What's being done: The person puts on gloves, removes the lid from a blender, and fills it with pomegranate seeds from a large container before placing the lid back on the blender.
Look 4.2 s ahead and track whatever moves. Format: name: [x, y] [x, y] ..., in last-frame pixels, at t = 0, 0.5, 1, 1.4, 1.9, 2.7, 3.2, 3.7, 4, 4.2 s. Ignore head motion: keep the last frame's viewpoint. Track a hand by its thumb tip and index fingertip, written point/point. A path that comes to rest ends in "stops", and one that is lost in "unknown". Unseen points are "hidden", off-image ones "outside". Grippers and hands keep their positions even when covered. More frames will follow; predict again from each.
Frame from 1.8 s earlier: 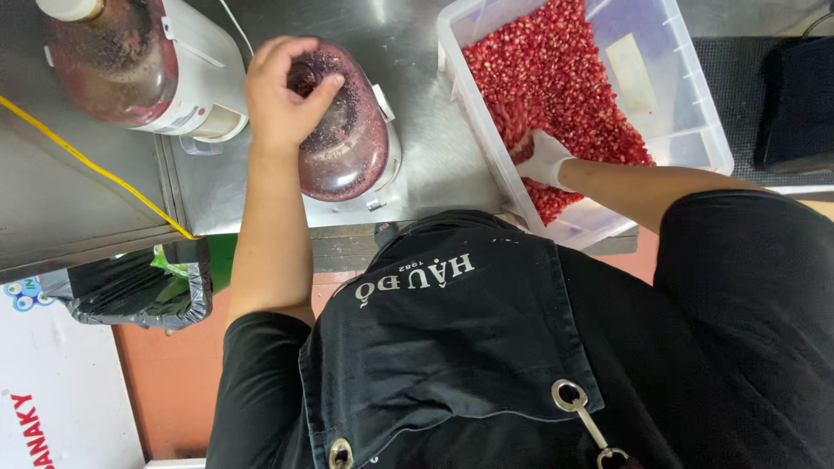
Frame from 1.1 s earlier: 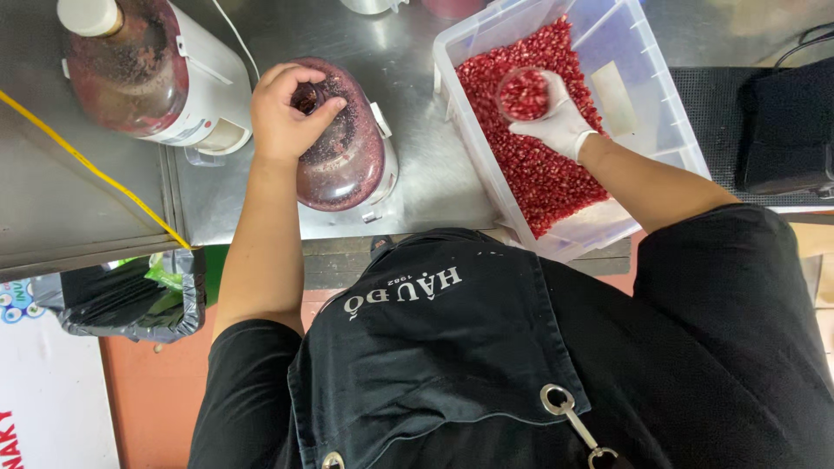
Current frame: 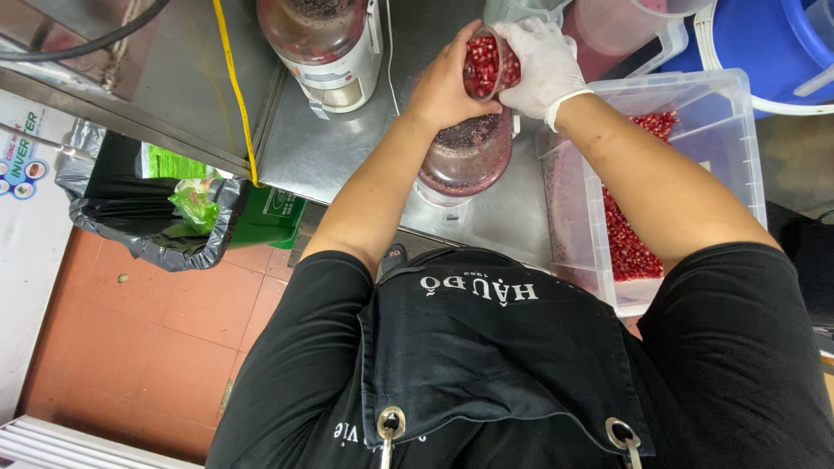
clear plastic cup: [491, 65] [495, 64] [496, 62] [502, 62] [489, 67] [486, 61] [483, 63] [481, 68] [475, 69] [474, 69]
left hand: [497, 113]/[475, 20] [499, 107]/[474, 20] [498, 105]/[477, 37] [499, 105]/[479, 35] [496, 112]/[474, 19] [497, 110]/[454, 1] [495, 108]/[458, 4] [495, 108]/[447, 4] [497, 105]/[442, 1] [494, 105]/[440, 5]
right hand: [505, 98]/[497, 30] [509, 90]/[495, 27] [506, 90]/[494, 32] [511, 95]/[503, 28] [507, 87]/[490, 37] [509, 90]/[480, 33] [502, 89]/[472, 32] [500, 88]/[471, 37] stops

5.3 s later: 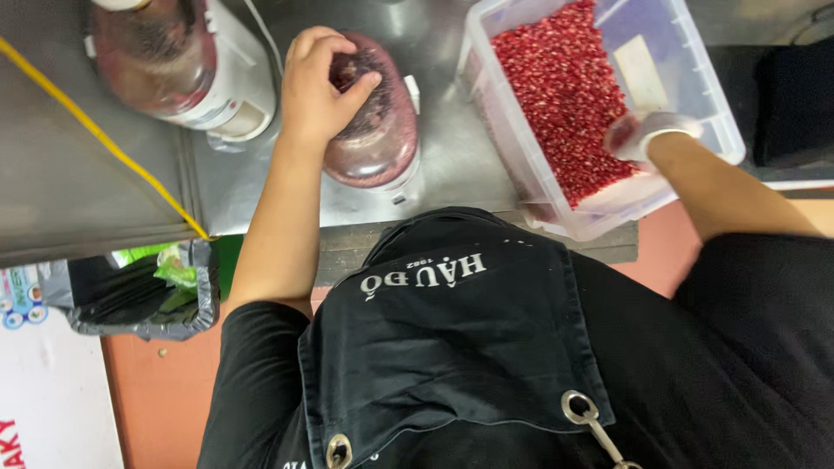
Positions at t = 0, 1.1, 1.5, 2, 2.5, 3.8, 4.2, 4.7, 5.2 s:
clear plastic cup: [625, 137] [592, 62] [614, 41] [496, 5] [350, 43] [343, 38] stops
left hand: [371, 77]/[351, 54] [372, 72]/[364, 53] [369, 75]/[358, 55] [374, 81]/[354, 46] [384, 86]/outside [380, 78]/outside [381, 78]/[316, 8] [380, 77]/outside [380, 78]/[274, 0]
right hand: [614, 153]/[626, 153] [572, 97]/[603, 37] [579, 80]/[625, 20] [490, 60]/outside [379, 66]/[326, 10] [378, 53]/[321, 6] [377, 56]/[319, 4] [379, 55]/[318, 3] [372, 54]/[314, 13]

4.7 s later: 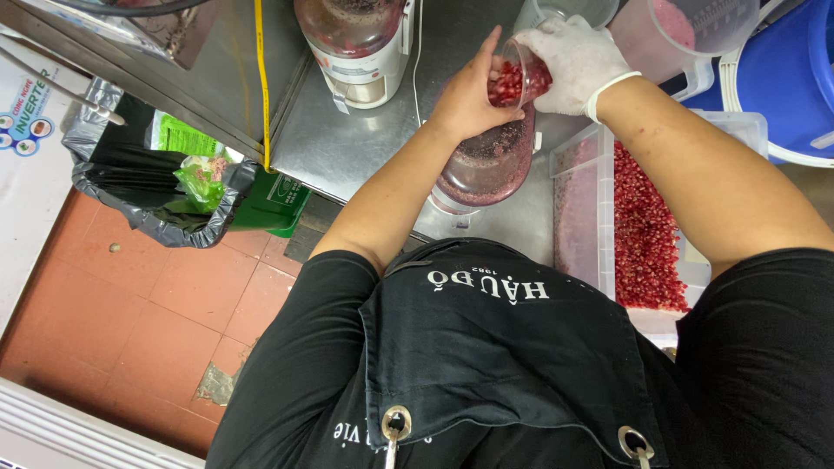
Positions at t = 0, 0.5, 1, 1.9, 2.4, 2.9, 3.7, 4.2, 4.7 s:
clear plastic cup: [520, 73] [518, 77] [515, 77] [508, 81] [529, 76] [688, 215] [598, 186] [645, 186] [659, 138]
left hand: [519, 119]/[495, 24] [520, 120]/[485, 17] [519, 119]/[485, 17] [519, 118]/[476, 14] [521, 113]/[507, 60] [537, 150]/[545, 132] [519, 123]/[516, 82] [516, 111]/[500, 99] [521, 121]/[525, 85]
right hand: [539, 103]/[518, 38] [534, 99]/[511, 44] [528, 104]/[509, 50] [530, 98]/[508, 52] [540, 104]/[540, 75] [678, 220]/[682, 202] [577, 189]/[614, 176] [619, 205]/[666, 174] [623, 166]/[682, 118]

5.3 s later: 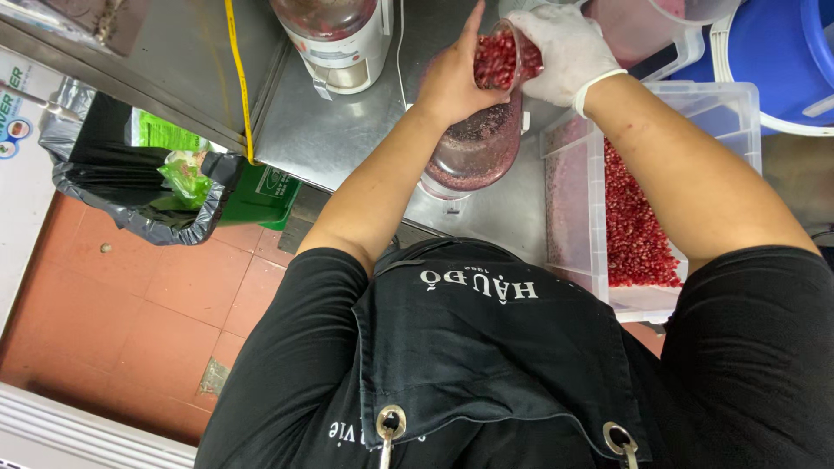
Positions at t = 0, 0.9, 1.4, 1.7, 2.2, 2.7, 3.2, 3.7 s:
clear plastic cup: [509, 57] [503, 54] [506, 54] [503, 53] [500, 59] [493, 61] [486, 65] [487, 68]
left hand: [505, 100]/[478, 1] [509, 100]/[487, 20] [507, 96]/[487, 31] [509, 100]/[483, 7] [507, 102]/outside [504, 100]/outside stops
right hand: [524, 83]/[508, 25] [522, 80]/[498, 19] [525, 72]/[506, 16] [520, 82]/[500, 22] [515, 81]/[488, 25] [509, 80]/[477, 25] [513, 86]/[479, 28] [516, 83]/[478, 34]

